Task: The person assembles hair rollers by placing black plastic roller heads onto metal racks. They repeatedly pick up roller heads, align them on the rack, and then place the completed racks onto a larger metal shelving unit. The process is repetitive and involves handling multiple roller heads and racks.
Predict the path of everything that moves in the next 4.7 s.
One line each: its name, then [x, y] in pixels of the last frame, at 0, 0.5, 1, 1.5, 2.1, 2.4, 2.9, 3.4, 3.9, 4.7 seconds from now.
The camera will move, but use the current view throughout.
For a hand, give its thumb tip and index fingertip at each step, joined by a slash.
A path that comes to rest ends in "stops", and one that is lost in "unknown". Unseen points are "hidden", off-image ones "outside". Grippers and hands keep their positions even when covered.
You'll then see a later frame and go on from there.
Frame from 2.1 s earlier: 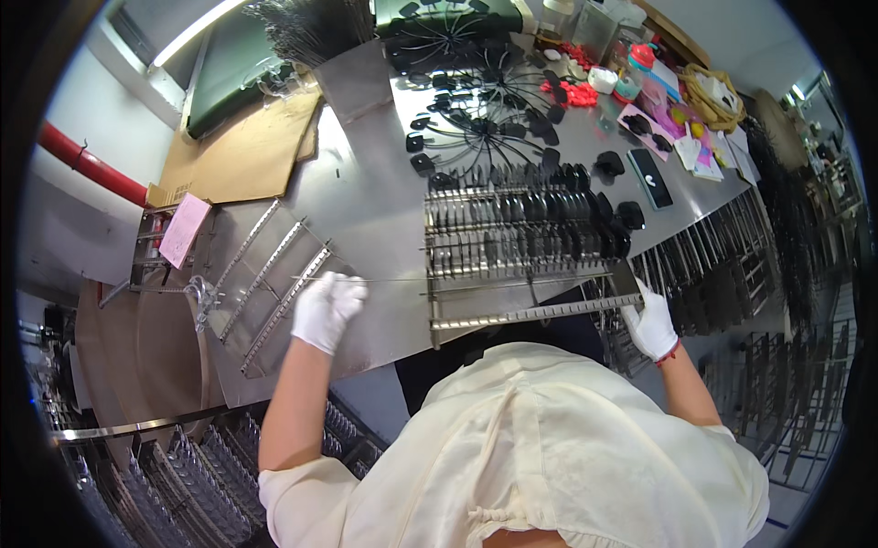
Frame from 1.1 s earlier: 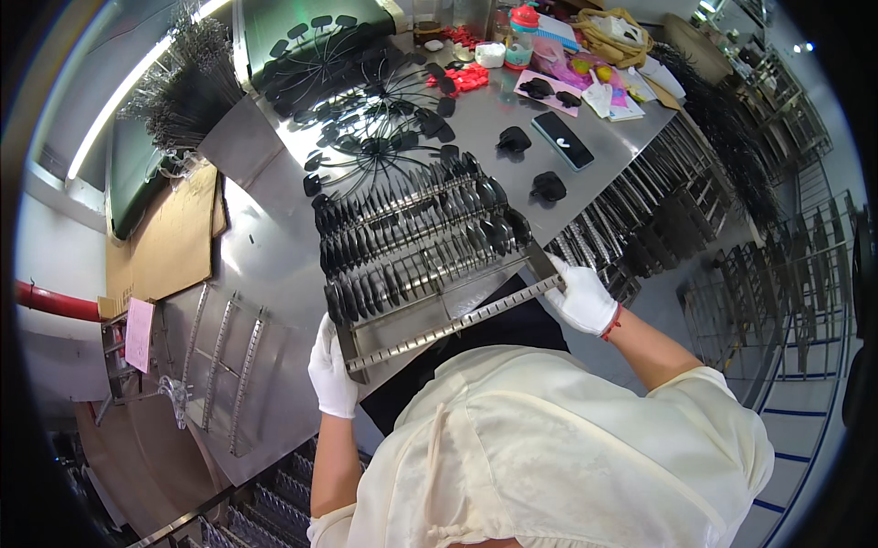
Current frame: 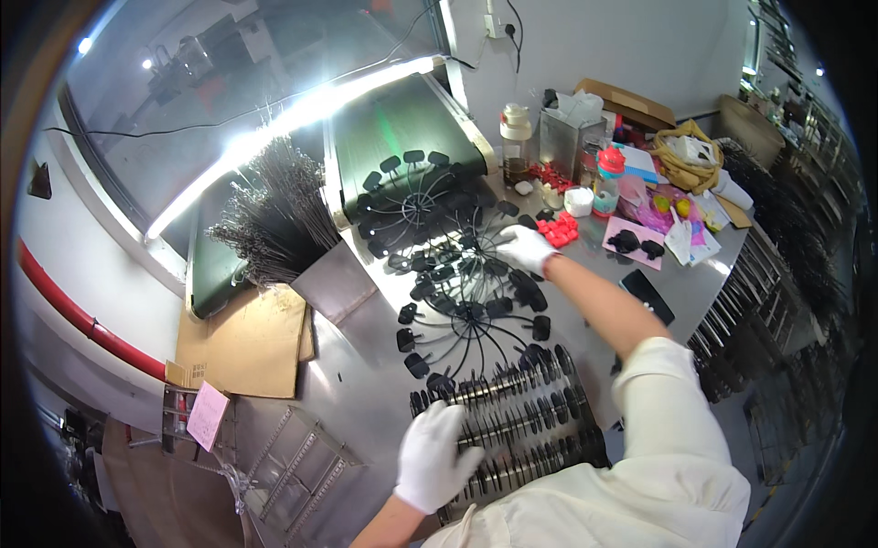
black spoked wheel of plastic pieces: [473, 247] [466, 185] [400, 360] [298, 403] [360, 396] [365, 450] [267, 442] [358, 401] [357, 470] [342, 504]
black spoked wheel of plastic pieces: [418, 205] [418, 205] [418, 205] [425, 218] [359, 379] [363, 441] [263, 444] [357, 400] [356, 470] [367, 527]
black spoked wheel of plastic pieces: [469, 321] [469, 321] [469, 321] [469, 321] [469, 321] [469, 321] [463, 325] [357, 404] [357, 486] [379, 532]
left hand: [472, 449]/[462, 409] [438, 370]/[430, 346] [415, 377]/[400, 312] [299, 410]/[273, 366] [399, 431]/[342, 335] [427, 467]/[361, 374] [263, 444]/[247, 400] [398, 448]/[339, 364] [386, 472]/[344, 403] outside/[401, 496]
right hand: [495, 250]/[501, 236] [491, 181]/[487, 187] [398, 337]/[421, 346] [422, 219]/[421, 215] [394, 339]/[389, 361] [360, 387]/[372, 417] [465, 301]/[468, 300] [401, 366]/[388, 386] [385, 440]/[371, 442] [532, 401]/[527, 397]

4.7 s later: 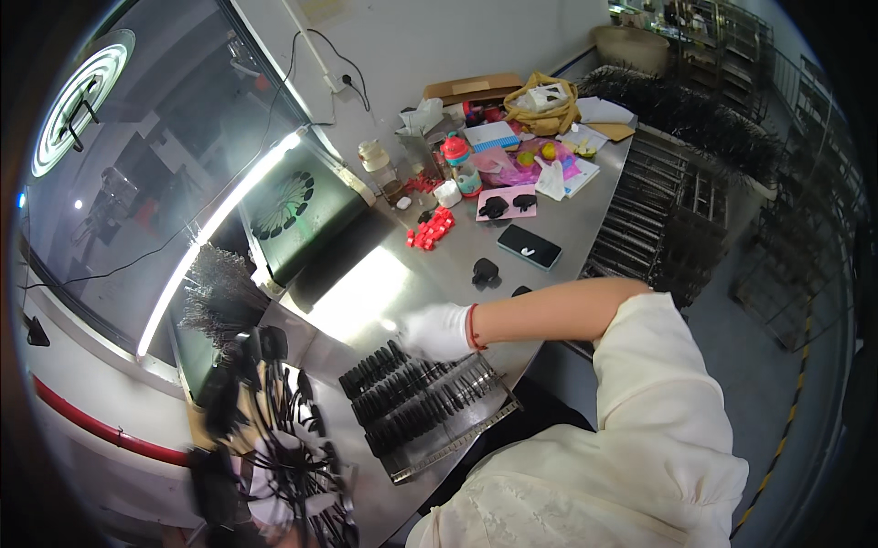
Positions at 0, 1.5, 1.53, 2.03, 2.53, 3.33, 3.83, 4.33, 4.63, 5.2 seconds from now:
black spoked wheel of plastic pieces: [281, 459] [311, 426] [324, 436] [280, 439] [303, 440] [312, 403] [299, 400] [266, 329] [274, 353] [276, 337]
black spoked wheel of plastic pieces: [281, 456] [314, 425] [326, 435] [283, 437] [303, 440] [316, 401] [303, 399] [268, 334] [275, 354] [280, 340]
black spoked wheel of plastic pieces: [281, 452] [299, 433] [313, 442] [268, 447] [297, 440] [301, 411] [286, 403] [258, 311] [271, 331] [265, 325]
left hand: [333, 502]/[312, 443] [334, 469]/[319, 404] [337, 457]/[316, 396] [302, 440]/[321, 413] [290, 399]/[316, 403] [332, 419]/[295, 357] [339, 424]/[342, 365] [270, 322]/[220, 285] [289, 351]/[236, 309] [281, 343]/[250, 293]
right hand: [411, 362]/[408, 361] [348, 361]/[317, 361] [363, 366]/[337, 367] [337, 355]/[315, 350] [524, 317]/[514, 306] [375, 367]/[357, 359] [286, 345]/[273, 315] [484, 208]/[483, 201] [490, 228]/[487, 215] [446, 217]/[445, 197]

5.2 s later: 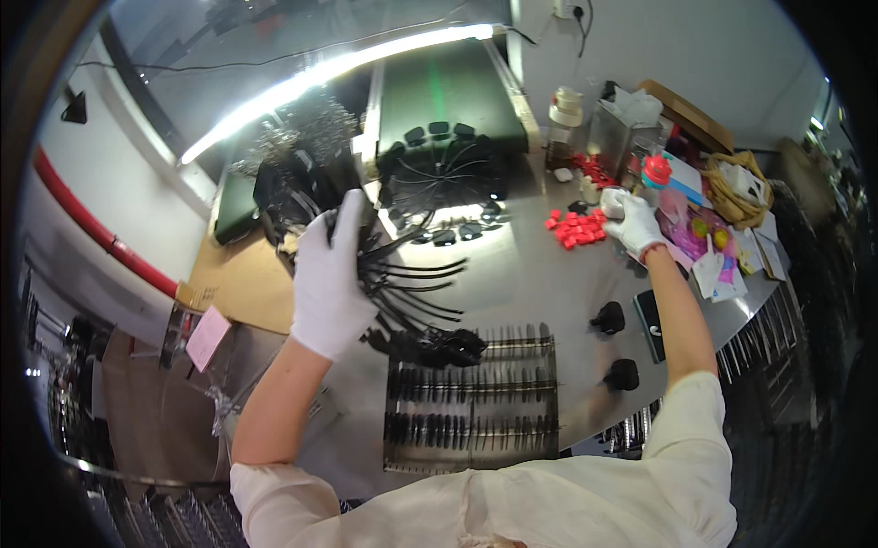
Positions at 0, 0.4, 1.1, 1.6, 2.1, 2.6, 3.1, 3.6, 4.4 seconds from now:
black spoked wheel of plastic pieces: [359, 267] [438, 343] [394, 365] [379, 332] [365, 328] [319, 335] [333, 340] [353, 374] hidden
black spoked wheel of plastic pieces: [359, 267] [438, 343] [394, 365] [379, 332] [365, 328] [319, 335] [333, 340] [353, 374] hidden
black spoked wheel of plastic pieces: [359, 267] [438, 343] [394, 365] [379, 332] [365, 328] [319, 335] [333, 340] [353, 374] hidden
stack of black plastic pieces: hidden [457, 415] [437, 426] [439, 407] [435, 385] [430, 363] [426, 343] hidden hidden
left hand: [358, 272]/[355, 192] [438, 355]/[496, 335] [390, 390]/[404, 312] [397, 372]/[332, 264] [404, 372]/[297, 259] [376, 355]/[317, 280] [361, 346]/[356, 324] [335, 371]/[367, 324] [640, 450]/[653, 426]
right hand: [607, 228]/[618, 207] [451, 438]/[439, 423] [425, 431]/[409, 418] [428, 408]/[414, 393] [421, 384]/[410, 368] [410, 366]/[397, 355] [413, 362]/[402, 340] [419, 350]/[407, 322] [515, 398]/[503, 380]

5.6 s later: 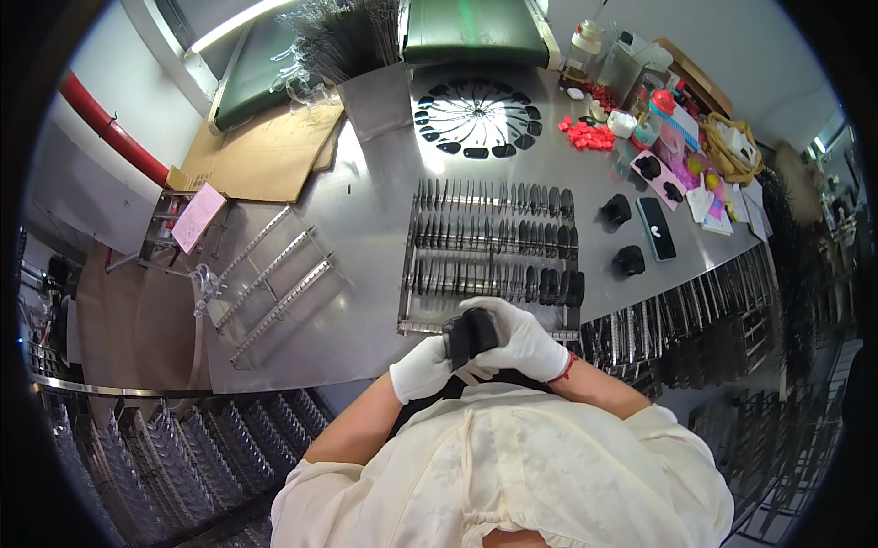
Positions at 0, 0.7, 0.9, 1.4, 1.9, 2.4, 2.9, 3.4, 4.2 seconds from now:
slotted metal rack: [494, 258] [494, 258] [494, 258] [499, 222] stops
stack of black plastic pieces: [471, 336] [392, 285] [371, 291] [385, 288] [377, 286] [382, 287] [372, 300] [420, 306] [471, 324]
left hand: [473, 352]/[488, 355] [405, 255]/[407, 252] [380, 274]/[395, 272] [396, 276]/[405, 273] [388, 272]/[397, 270] [394, 275]/[403, 275] [383, 274]/[389, 269] [421, 281]/[423, 251] [467, 310]/[491, 276]
right hand: [477, 356]/[464, 301] [466, 276]/[463, 241] [429, 289]/[424, 264] [447, 293]/[436, 268] [458, 298]/[445, 271] [465, 297]/[453, 270] [464, 300]/[451, 275] [472, 304]/[460, 277] [513, 306]/[508, 261]

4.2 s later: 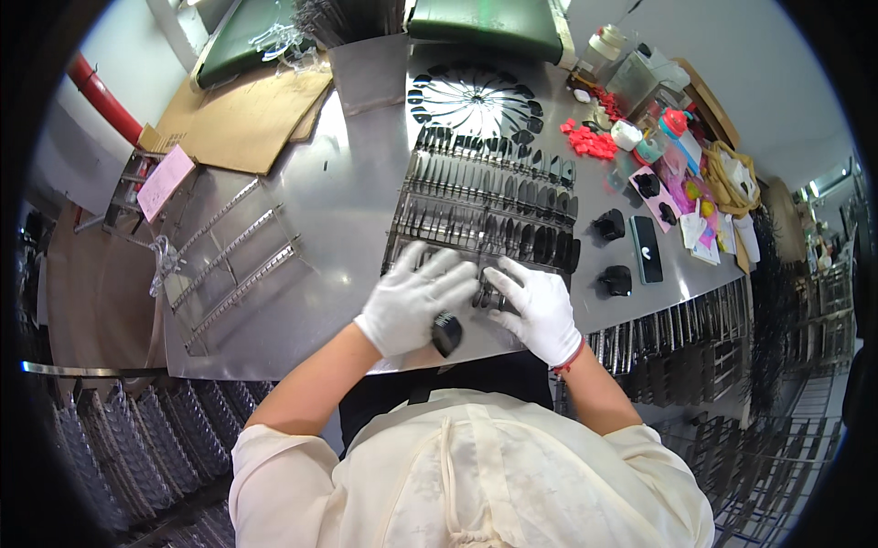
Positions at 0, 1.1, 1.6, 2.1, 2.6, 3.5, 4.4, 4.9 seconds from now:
stack of black plastic pieces: [446, 333] [397, 321] [531, 319] [508, 299] [535, 302] [529, 301] hidden hidden
left hand: [443, 317]/[474, 283] [432, 318]/[449, 319] [495, 364]/[496, 346] [448, 301]/[443, 246] [463, 301]/[465, 245] [496, 327]/[512, 274] [453, 285]/[464, 231] [305, 90]/[302, 91]
right hand: [492, 316]/[493, 268] [489, 318]/[500, 257] [524, 345]/[527, 296] [500, 314]/[499, 288] [525, 320]/[527, 295] [529, 322]/[532, 296] [550, 329]/[556, 289] [544, 339]/[578, 279]

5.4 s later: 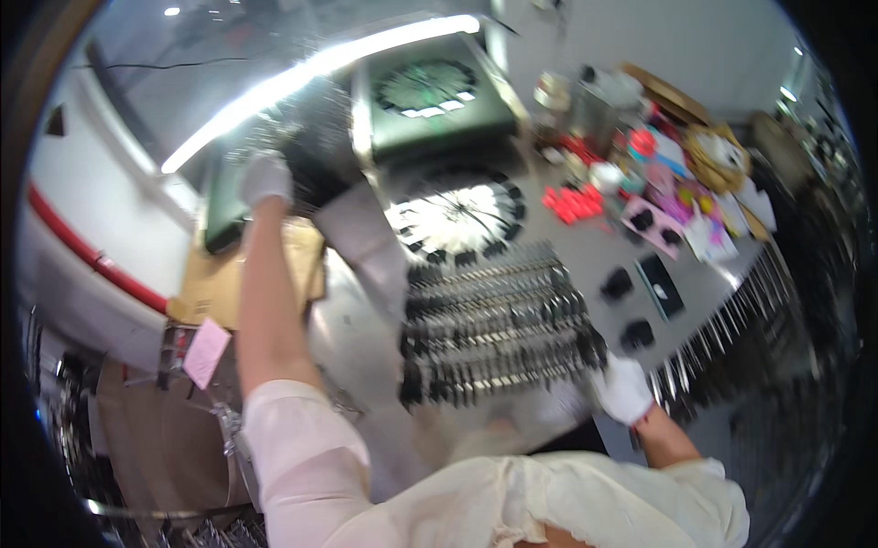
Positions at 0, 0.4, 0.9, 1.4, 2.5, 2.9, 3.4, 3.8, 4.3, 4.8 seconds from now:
slotted metal rack: [497, 329] [490, 334] [495, 328] [518, 334] [492, 328] [493, 329] [481, 333] [464, 341] [468, 352] [489, 311]
thin metal rod: hidden hidden [326, 418] [382, 398] [450, 387] [435, 391] [487, 385] hidden hidden hidden
small red cap: hidden hidden hidden hidden hidden hidden hidden hidden [593, 218] [571, 382]
left hand: [265, 164]/[261, 167] [242, 148]/[236, 137] [318, 419]/[326, 416] [303, 382]/[319, 388] [357, 391]/[367, 395] [347, 393]/[355, 396] [381, 407]/[390, 396] [402, 418]/[399, 402] [410, 414]/[394, 387] [417, 401]/[417, 395]
right hand: [589, 371]/[591, 351] [584, 375]/[590, 360] [586, 374]/[586, 353] [611, 369]/[609, 356] [592, 366]/[596, 354] [592, 366]/[596, 356] [574, 379]/[581, 364] [580, 349]/[581, 340] [589, 207]/[603, 209] [561, 373]/[565, 360]

